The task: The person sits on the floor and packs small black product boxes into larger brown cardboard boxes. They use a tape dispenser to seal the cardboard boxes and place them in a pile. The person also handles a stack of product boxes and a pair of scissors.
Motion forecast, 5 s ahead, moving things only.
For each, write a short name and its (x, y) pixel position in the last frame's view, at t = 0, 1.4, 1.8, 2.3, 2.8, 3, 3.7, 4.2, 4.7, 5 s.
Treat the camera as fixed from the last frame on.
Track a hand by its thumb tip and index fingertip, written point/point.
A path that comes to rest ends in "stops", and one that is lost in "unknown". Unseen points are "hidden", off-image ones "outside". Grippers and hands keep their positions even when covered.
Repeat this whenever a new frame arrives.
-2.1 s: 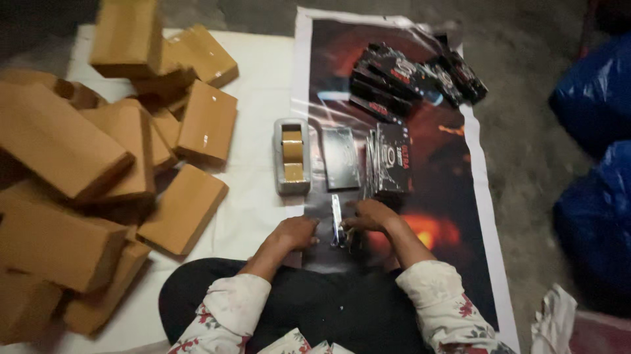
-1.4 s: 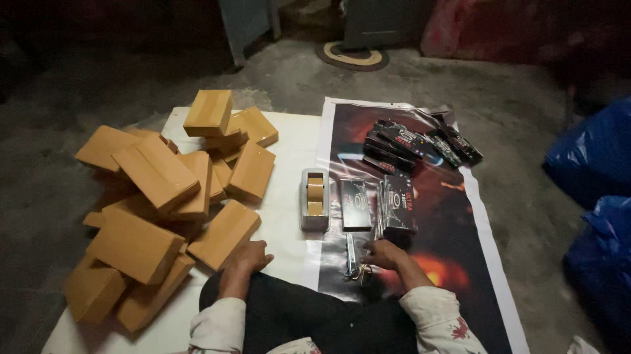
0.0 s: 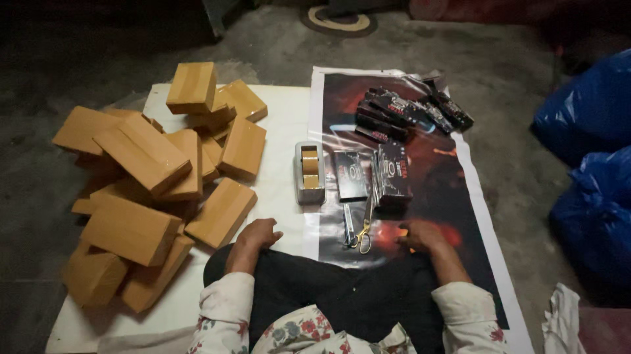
left hand: (279, 236)/(273, 225) (310, 245)/(308, 241) (319, 242)/(318, 242) (317, 240)/(315, 239) (316, 251)/(313, 247) (315, 255)/(311, 249) (313, 251)/(307, 250) (311, 258)/(305, 255) (314, 249)/(306, 250) (316, 253)/(308, 251)
right hand: (398, 242)/(400, 227) (358, 214)/(360, 205) (353, 236)/(355, 231) (361, 239)/(360, 235) (347, 251)/(348, 218) (348, 231)/(370, 194) (347, 264)/(349, 250) (347, 271)/(361, 267) (357, 185)/(368, 167) (336, 250)/(344, 253)

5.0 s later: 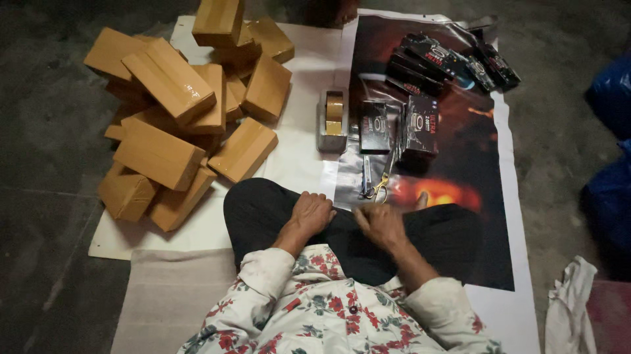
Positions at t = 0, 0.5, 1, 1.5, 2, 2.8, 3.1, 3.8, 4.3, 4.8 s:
right hand: (354, 211)/(363, 215) (353, 231)/(361, 224) (353, 233)/(362, 229) (353, 235)/(365, 233) stops

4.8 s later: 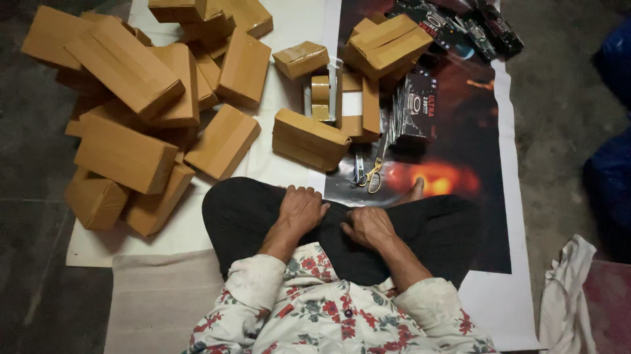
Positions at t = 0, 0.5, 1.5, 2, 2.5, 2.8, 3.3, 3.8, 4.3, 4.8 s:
gold-handled scissors: (377, 167) (377, 167) (377, 167) (377, 167) (377, 167) (377, 167) (362, 201) (368, 200) (374, 185) (374, 185)
blue and silver box cutter: (359, 168) (359, 168) (359, 168) (359, 168) (359, 168) (359, 168) (375, 172) (381, 170) (391, 161) (376, 159)
flat taped brown cardboard box: (311, 141) (311, 141) (311, 141) (305, 145) (299, 104) stops
left hand: (328, 206)/(316, 202) (328, 211)/(315, 207) (318, 191)/(308, 175) (323, 168)/(291, 152) (298, 139)/(276, 125) (322, 166)/(315, 162) (326, 189)/(316, 186) (330, 178)/(323, 171) (292, 213)/(291, 201) (292, 212)/(290, 203)
right hand: (343, 226)/(354, 224) (352, 200)/(360, 200) (357, 184)/(362, 173) (332, 174)/(347, 141) (319, 165)/(322, 156) (352, 180)/(375, 166) (366, 188)/(374, 190) (365, 190)/(388, 180) (385, 174)/(392, 173) (373, 174)/(381, 169)

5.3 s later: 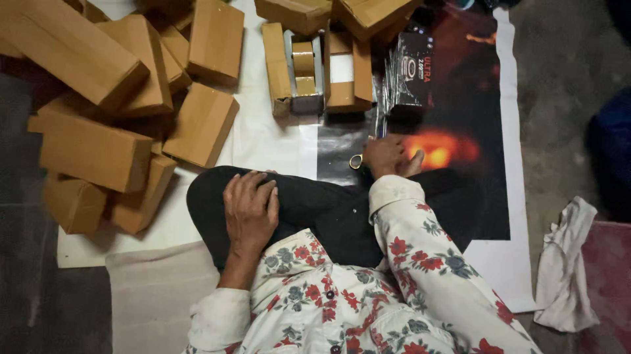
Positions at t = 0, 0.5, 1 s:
blue and silver box cutter: (380, 125) (370, 138) (370, 138)
left hand: (273, 189)/(271, 180) (270, 180)/(269, 174) (306, 199)/(305, 195)
right hand: (371, 141)/(381, 140) (363, 162)/(366, 156) (358, 211)/(361, 208)

